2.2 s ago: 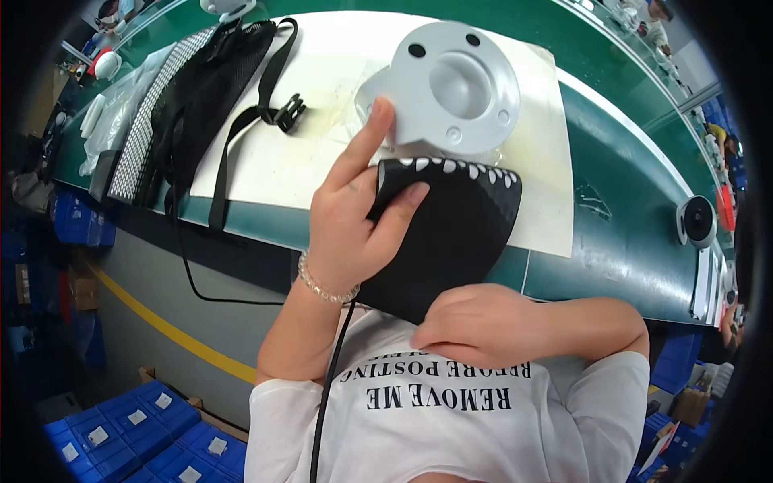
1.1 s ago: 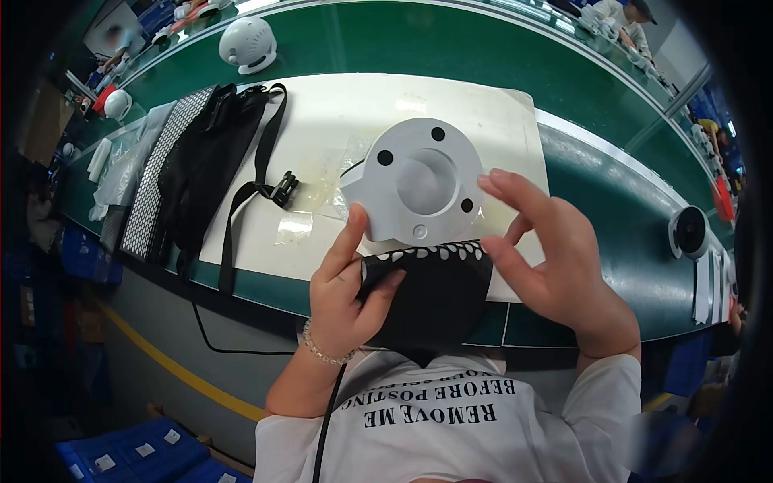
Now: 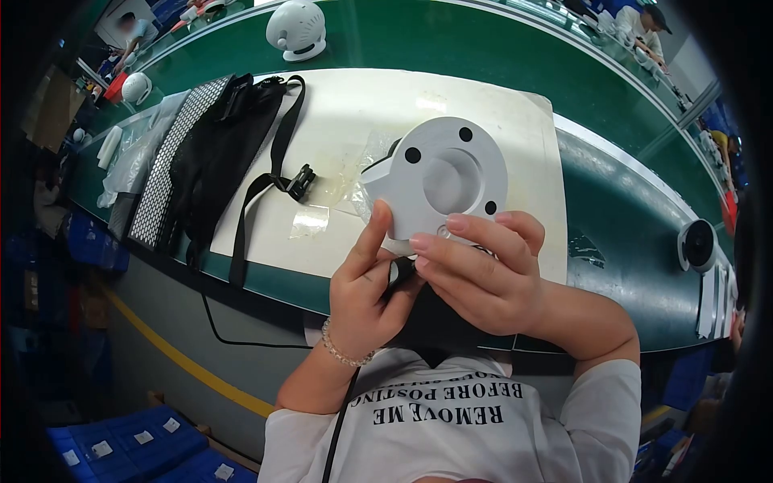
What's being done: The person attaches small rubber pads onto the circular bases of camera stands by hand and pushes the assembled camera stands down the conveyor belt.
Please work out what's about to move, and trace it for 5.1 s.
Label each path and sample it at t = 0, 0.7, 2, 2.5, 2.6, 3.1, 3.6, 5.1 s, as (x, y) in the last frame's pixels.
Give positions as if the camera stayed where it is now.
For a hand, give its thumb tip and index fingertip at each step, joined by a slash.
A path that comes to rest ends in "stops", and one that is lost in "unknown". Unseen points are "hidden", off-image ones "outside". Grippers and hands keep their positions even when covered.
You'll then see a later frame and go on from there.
white camera stand: (440, 184) (431, 183) (597, 75) (615, 96) stops
white camera stand: (296, 29) (296, 29) (296, 29) (296, 29) (296, 29) (403, 0) (411, 178) (443, 176)
black sheet of rubber pads: (432, 321) (439, 304) (379, 275) (380, 269) (377, 271) (376, 278) (394, 313) (439, 315)
left hand: (410, 275)/(409, 255) (416, 274)/(408, 254) (333, 255)/(333, 242) (335, 256)/(335, 241) (333, 255)/(335, 246) (331, 258)/(331, 242) (344, 300)/(337, 287) (398, 287)/(381, 285)
right hand: (442, 274)/(433, 262) (472, 249)/(469, 232) (575, 92)/(576, 90) (422, 71)/(424, 70) (380, 76)/(382, 69) (415, 42)/(417, 29) (453, 134)/(447, 97) (484, 272)/(493, 259)

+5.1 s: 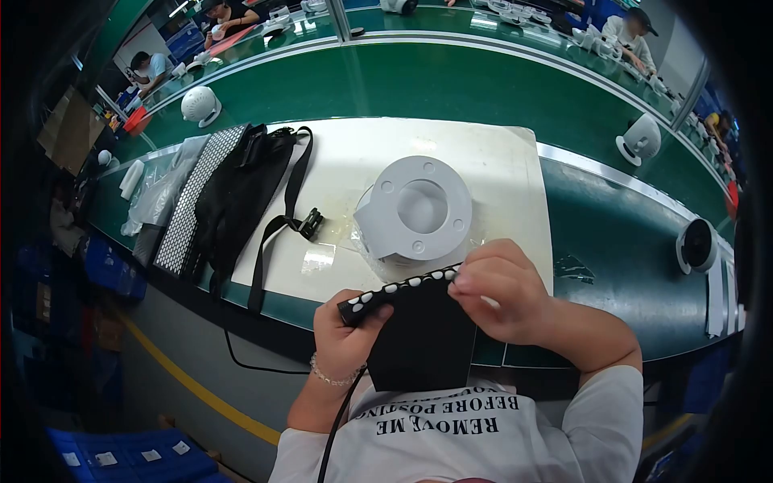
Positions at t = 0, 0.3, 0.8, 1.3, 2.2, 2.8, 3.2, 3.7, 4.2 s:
white camera stand: (415, 215) (415, 215) (408, 213) (406, 213) (384, 216) (388, 219) (395, 217) (404, 211) (398, 207)
black sheet of rubber pads: (420, 328) (414, 329) (422, 320) (426, 319) (423, 327) (422, 334) (424, 332) (433, 326) (434, 321)
left hand: (389, 308)/(375, 306) (397, 313)/(381, 307) (401, 293)/(391, 279) (405, 297)/(396, 284) (407, 297)/(402, 283) (409, 297)/(402, 284) (409, 298)/(400, 293) stops
right hand: (456, 291)/(453, 277) (449, 330)/(443, 319) (440, 171)/(429, 94) (439, 189)/(428, 116) (422, 231)/(404, 211) (437, 277)/(428, 251) (448, 292)/(443, 282) (453, 274)/(462, 261) (467, 242)/(472, 233)

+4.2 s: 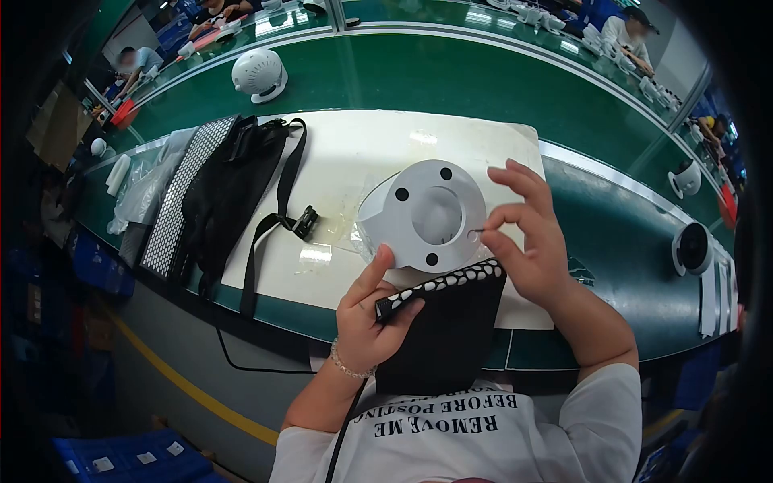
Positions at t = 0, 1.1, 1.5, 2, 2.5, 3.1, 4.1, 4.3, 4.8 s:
white camera stand: (424, 220) (540, 134) (608, 111) (674, 158) stops
small black rubber pad: (446, 173) (511, 105) hidden hidden hidden hidden hidden hidden hidden
left hand: (416, 303)/(402, 299) (408, 309)/(387, 304) (412, 308)/(395, 298) (413, 305)/(401, 285) (404, 305)/(392, 286) stops
right hand: (479, 248)/(485, 239) (540, 150)/(528, 145) (570, 134)/(569, 132) (544, 153)/(540, 149) stops

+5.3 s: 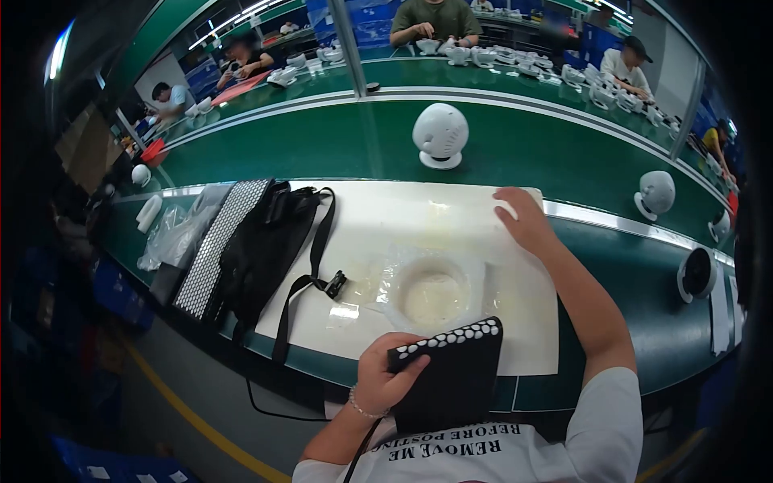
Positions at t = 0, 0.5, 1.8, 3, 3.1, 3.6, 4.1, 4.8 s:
white camera stand: (441, 134) (450, 133) (441, 285) stops
left hand: (423, 357)/(418, 341) (421, 362)/(419, 343) (421, 353)/(412, 337) (421, 352)/(410, 361) (422, 354)/(412, 361) (426, 357)/(420, 358) (441, 364)/(432, 363) (434, 366)/(427, 354)
right hand: (501, 208)/(500, 195) (439, 173)/(447, 160) (465, 359)/(474, 320) (477, 344)/(477, 334) (475, 345)/(474, 335) (463, 358)/(469, 359) (460, 381)/(461, 380) (471, 257)/(459, 217)

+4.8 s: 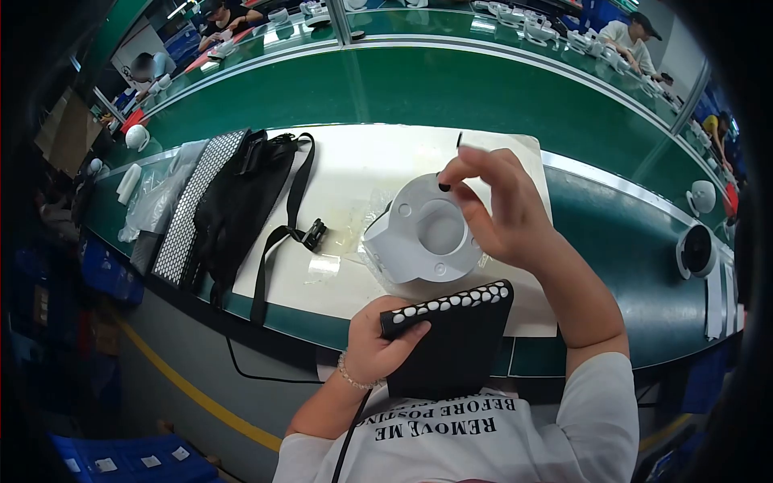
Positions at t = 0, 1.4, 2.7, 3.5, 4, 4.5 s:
left hand: (423, 326)/(416, 312) (423, 322)/(415, 312) (418, 316)/(409, 319) (421, 323)/(404, 324) (422, 318)/(413, 308) (419, 318)/(414, 298)
right hand: (465, 198)/(451, 148) (435, 250)/(419, 211) (450, 311)/(446, 293) (473, 263)/(482, 256) (495, 260)/(493, 249) (484, 228)/(480, 203)

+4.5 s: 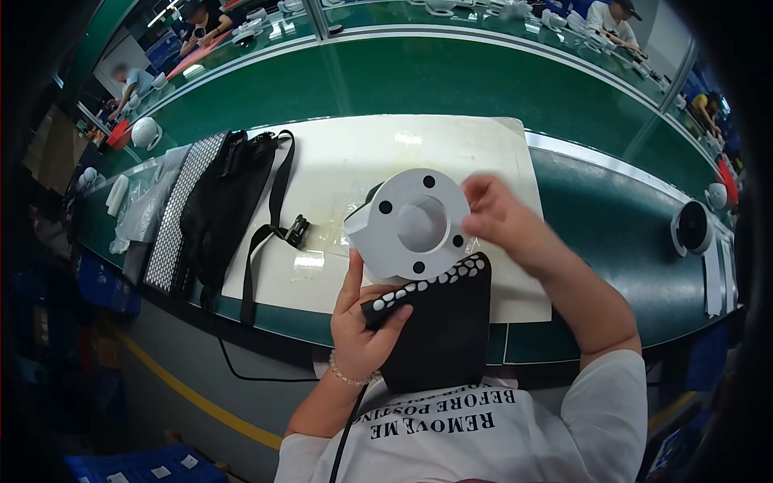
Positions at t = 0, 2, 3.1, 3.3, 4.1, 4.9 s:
white camera stand: (408, 225) (670, 132) stops
black sheet of rubber pads: (438, 326) (438, 319) (447, 314) (448, 315) (444, 324) (444, 307)

